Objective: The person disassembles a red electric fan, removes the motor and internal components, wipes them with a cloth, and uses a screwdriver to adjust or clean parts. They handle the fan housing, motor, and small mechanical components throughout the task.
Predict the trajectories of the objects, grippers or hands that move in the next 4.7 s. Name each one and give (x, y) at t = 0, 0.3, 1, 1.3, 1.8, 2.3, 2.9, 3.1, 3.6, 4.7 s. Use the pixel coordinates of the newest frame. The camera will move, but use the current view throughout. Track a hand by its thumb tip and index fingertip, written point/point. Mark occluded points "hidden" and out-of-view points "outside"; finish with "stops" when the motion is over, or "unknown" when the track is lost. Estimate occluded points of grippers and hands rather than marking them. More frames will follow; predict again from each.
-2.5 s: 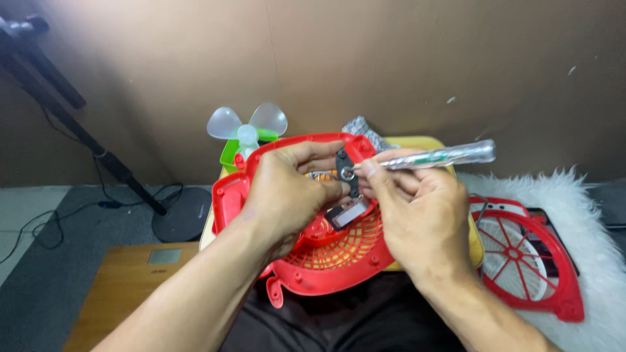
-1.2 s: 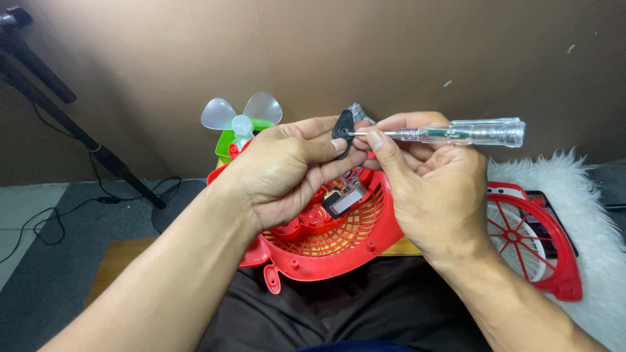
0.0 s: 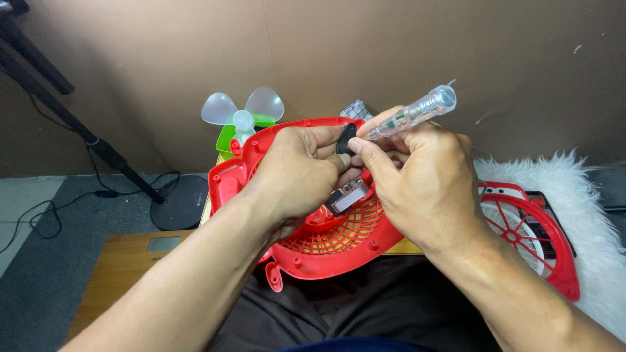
clear-handled tester screwdriver: (409, 116) (407, 117) (472, 103) (487, 105) (475, 109) (461, 111) (420, 115) (413, 116) (404, 119) (475, 103)
black bearing bracket: (346, 141) (346, 141) (354, 125) (360, 122) (359, 122) (358, 128) (354, 130) (352, 131) (352, 133) (358, 123)
left hand: (353, 156)/(372, 132) (354, 154)/(371, 132) (350, 134)/(365, 115) (356, 132)/(372, 113) (354, 132)/(368, 112) (354, 138)/(363, 119) (362, 142)/(361, 123) (360, 142)/(358, 122) (361, 146)/(361, 128) (351, 133)/(361, 113)
right hand: (358, 142)/(360, 138) (356, 141)/(360, 139) (398, 110)/(395, 106) (416, 107)/(409, 101) (393, 120)/(397, 110) (382, 125)/(388, 116) (363, 132)/(371, 127) (361, 132)/(370, 130) (359, 134)/(370, 129) (397, 116)/(400, 108)

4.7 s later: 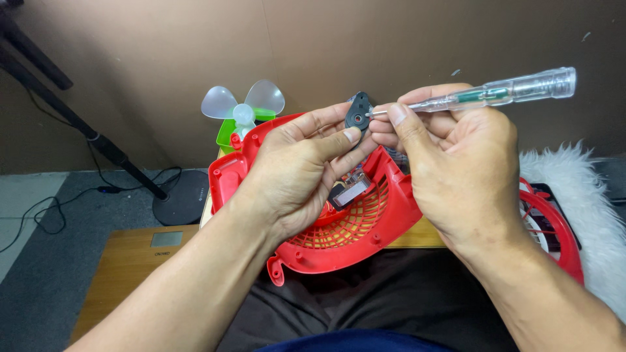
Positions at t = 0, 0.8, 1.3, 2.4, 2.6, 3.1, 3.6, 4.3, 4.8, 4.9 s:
clear-handled tester screwdriver: (477, 96) (447, 103) (426, 111) (505, 98) (492, 88) (441, 113) (442, 111) (440, 103) (413, 112) (433, 122)
black bearing bracket: (358, 117) (362, 120) (360, 122) (362, 110) (365, 113) (375, 132) (373, 130) (369, 126) (357, 139) (340, 143)
left hand: (350, 128)/(361, 107) (366, 137)/(368, 115) (353, 140)/(359, 117) (355, 123)/(365, 101) (359, 128)/(367, 104) (360, 142)/(349, 137) (362, 143)/(346, 124) (358, 138)/(361, 117) (344, 140)/(348, 130) (333, 143)/(336, 133)
right hand: (398, 110)/(401, 102) (375, 120)/(381, 114) (367, 125)/(379, 123) (440, 104)/(434, 108) (439, 114)/(426, 115) (403, 128)/(384, 145) (405, 129)/(385, 135) (404, 124)/(385, 134) (407, 129)/(394, 150) (444, 122)/(424, 141)

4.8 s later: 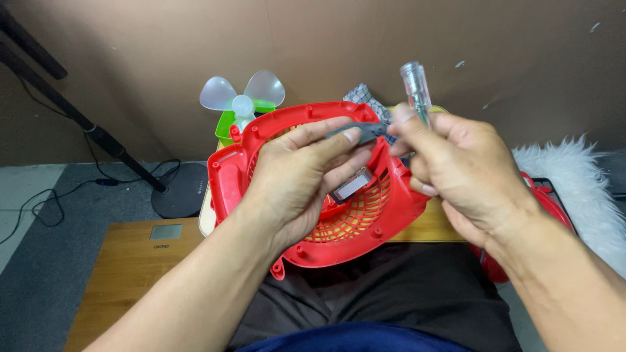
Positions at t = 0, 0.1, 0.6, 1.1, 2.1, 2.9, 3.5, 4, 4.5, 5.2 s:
clear-handled tester screwdriver: (419, 104) (438, 114) hidden hidden hidden hidden hidden hidden hidden hidden
black bearing bracket: (360, 132) (343, 136) (323, 143) (325, 138) (358, 113) (362, 110) (381, 126) (384, 124) (385, 127) (380, 114)
metal rotor with shaft and bracket: hidden (424, 146) (424, 146) (423, 146) (378, 118) (372, 122) (383, 140) (387, 138) (388, 141) (379, 130)
left hand: (347, 132)/(351, 123) (336, 136)/(339, 126) (322, 142)/(327, 133) (319, 141)/(315, 136) (346, 116)/(348, 117) (360, 144)/(353, 110) (358, 157)/(360, 111) (362, 156)/(368, 111) (364, 159)/(368, 115) (368, 138)/(374, 129)
right hand: (412, 121)/(398, 143) (450, 114)/(429, 133) (420, 176)/(430, 173) (427, 139)/(434, 139) (408, 118)/(400, 121) (403, 138)/(391, 98) (407, 158)/(393, 125) (409, 157)/(393, 121) (409, 160)/(393, 123) (400, 150)/(391, 117)

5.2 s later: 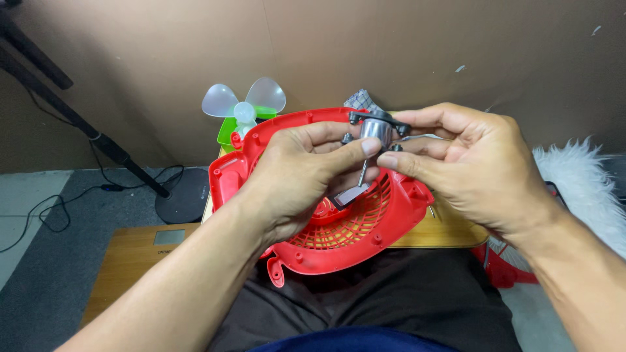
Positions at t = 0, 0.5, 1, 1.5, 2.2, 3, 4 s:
black bearing bracket: (379, 118) (383, 119) (383, 120) (382, 124) (377, 141) (372, 147) (375, 147)
metal rotor with shaft and bracket: (375, 135) (369, 138) (367, 137) (365, 139) (364, 153) (361, 161) (363, 161)
left hand: (366, 143)/(373, 134) (366, 154)/(373, 108) (363, 154)/(374, 108) (364, 158)/(376, 116) (363, 166)/(376, 139) (347, 133)/(371, 140) (354, 133)/(376, 144)
right hand: (399, 155)/(390, 121) (395, 139)/(393, 106) (390, 140)/(395, 112) (393, 142)/(391, 117) (387, 156)/(385, 134) (382, 162)/(378, 140) (383, 163)/(381, 140)

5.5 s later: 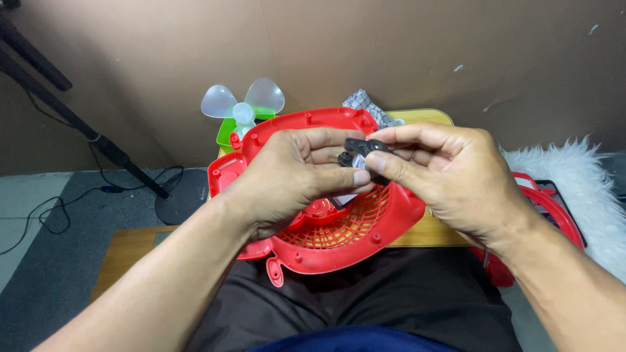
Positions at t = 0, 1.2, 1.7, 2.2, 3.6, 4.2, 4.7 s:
black bearing bracket: (370, 148) (391, 154) (433, 167) hidden (422, 176) (422, 176) hidden
metal rotor with shaft and bracket: (359, 162) (366, 174) (340, 161) (347, 165) (416, 165) (413, 155) hidden
left hand: (363, 170)/(368, 142) (366, 183)/(344, 160) (331, 156)/(336, 168) (339, 150)/(342, 162) (291, 185)/(284, 144) (272, 187)/(267, 158) (281, 168)/(294, 147)
right hand: (382, 162)/(375, 139) (405, 157)/(391, 142) (429, 171)/(440, 159) (335, 187)/(325, 148) (441, 183)/(455, 181) (413, 158)/(427, 149) (361, 189)/(357, 157)

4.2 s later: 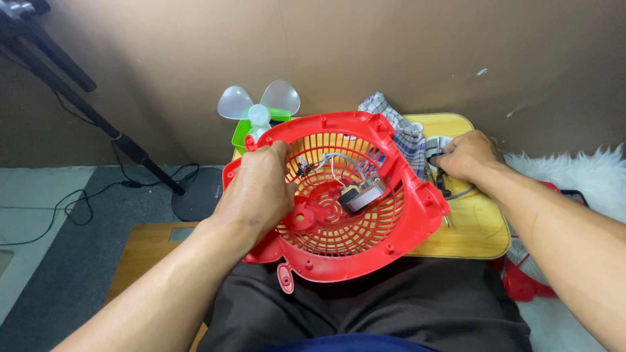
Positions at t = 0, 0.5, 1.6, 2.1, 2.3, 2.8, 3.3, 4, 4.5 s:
motor stator with coil: (362, 196) (366, 194) (358, 198) (359, 189) (357, 181) (350, 177) (347, 177) (378, 167) (355, 184)
left hand: (290, 188)/(286, 159) (299, 168)/(313, 148) (295, 181)/(305, 161) (301, 178)/(306, 171) (298, 169)/(305, 132) (332, 173)/(330, 167) (341, 169)/(336, 171) (313, 183)/(312, 154) (318, 196)/(311, 154)
right hand: (433, 162)/(449, 154) (379, 193)/(376, 160) (386, 197)/(366, 167) (366, 193)/(363, 180) (363, 175)/(362, 168) (364, 150)/(350, 160) (340, 213)/(334, 161) (372, 178)/(366, 148) (353, 214)/(348, 175)

